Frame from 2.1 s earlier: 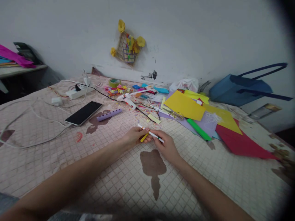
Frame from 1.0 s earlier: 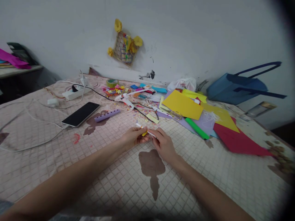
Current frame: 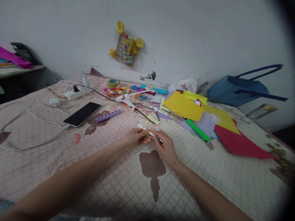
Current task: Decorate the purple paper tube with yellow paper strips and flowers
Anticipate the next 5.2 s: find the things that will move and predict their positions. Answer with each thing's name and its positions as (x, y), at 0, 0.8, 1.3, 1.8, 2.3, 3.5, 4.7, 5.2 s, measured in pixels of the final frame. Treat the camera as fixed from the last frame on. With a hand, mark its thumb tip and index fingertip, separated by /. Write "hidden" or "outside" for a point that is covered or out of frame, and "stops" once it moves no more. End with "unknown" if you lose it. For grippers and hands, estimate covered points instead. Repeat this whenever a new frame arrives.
right hand: (155, 138)/(149, 132) (153, 139)/(146, 131) (152, 139)/(148, 129) (153, 140)/(151, 127) (150, 141)/(149, 128) (151, 142)/(149, 130) (151, 142)/(148, 129) (153, 140)/(149, 131)

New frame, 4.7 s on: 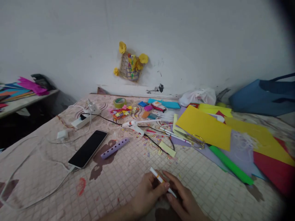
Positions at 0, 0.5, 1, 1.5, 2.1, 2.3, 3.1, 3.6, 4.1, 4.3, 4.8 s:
white marker pen: (164, 183) (165, 183) (165, 184) (169, 190) (173, 191) (171, 194) (178, 217) (180, 219) (179, 217) outside outside
yellow paper strip: (163, 182) (163, 181) (164, 182) (166, 187) (170, 188) (171, 193) (175, 208) (177, 211) (174, 208) (178, 213) (178, 214)
left hand: (170, 186)/(169, 188) (169, 188)/(168, 189) (171, 188)/(170, 180) (173, 189)/(170, 189) (178, 197)/(174, 192) (180, 202)/(174, 197) (182, 217)/(176, 214) outside/(179, 216) outside/(177, 219) outside/(181, 220) outside/(182, 214)
right hand: (170, 196)/(164, 173) (173, 196)/(166, 176) (173, 195)/(165, 195) (176, 198)/(168, 190) (180, 200)/(173, 191) (183, 195)/(176, 186) (179, 208)/(174, 210) (180, 203)/(177, 206) (178, 209)/(175, 211) (178, 198)/(175, 202) (177, 214)/(169, 199)

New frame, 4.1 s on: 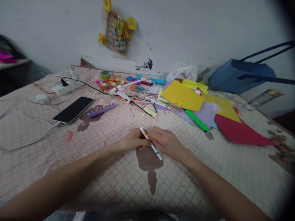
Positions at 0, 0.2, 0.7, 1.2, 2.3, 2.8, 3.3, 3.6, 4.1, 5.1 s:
left hand: (155, 144)/(150, 146) (155, 146)/(152, 146) (153, 145)/(154, 142) (154, 148)/(156, 142) (154, 149)/(155, 142) (154, 150)/(154, 143) (153, 149)/(152, 143) (154, 149)/(157, 140) (155, 150)/(160, 135) (152, 140)/(151, 139)
right hand: (151, 139)/(149, 142) (152, 134)/(149, 137) (149, 139)/(144, 133) (149, 140)/(146, 134) (149, 142)/(143, 134) (147, 142)/(145, 135) (148, 144)/(145, 134) (148, 137)/(144, 134) (149, 142)/(144, 134) (152, 131)/(150, 130)

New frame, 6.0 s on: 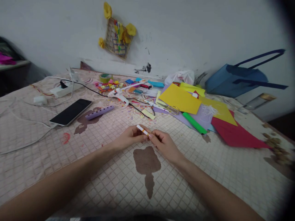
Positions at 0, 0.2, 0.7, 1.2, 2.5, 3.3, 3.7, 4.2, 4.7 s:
right hand: (149, 135)/(153, 143) (150, 135)/(152, 142) (150, 135)/(149, 141) stops

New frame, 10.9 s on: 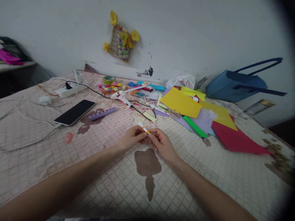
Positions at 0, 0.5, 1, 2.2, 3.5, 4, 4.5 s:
white marker pen: (149, 135) (148, 135) (146, 135) (170, 124) stops
yellow paper strip: (148, 133) (148, 133) (146, 133) (147, 140) (137, 121) (144, 139) (144, 143)
left hand: (150, 134)/(146, 134) (150, 136)/(149, 138) (149, 135)/(148, 132) (149, 137)/(149, 134) (136, 122)/(136, 123) (143, 132)/(147, 133) (145, 138)/(148, 138)
right hand: (150, 135)/(148, 134) (151, 134)/(148, 130) (149, 137)/(148, 130) (150, 141)/(147, 131) (153, 135)/(153, 133) (155, 132)/(151, 134) (150, 141)/(149, 143)

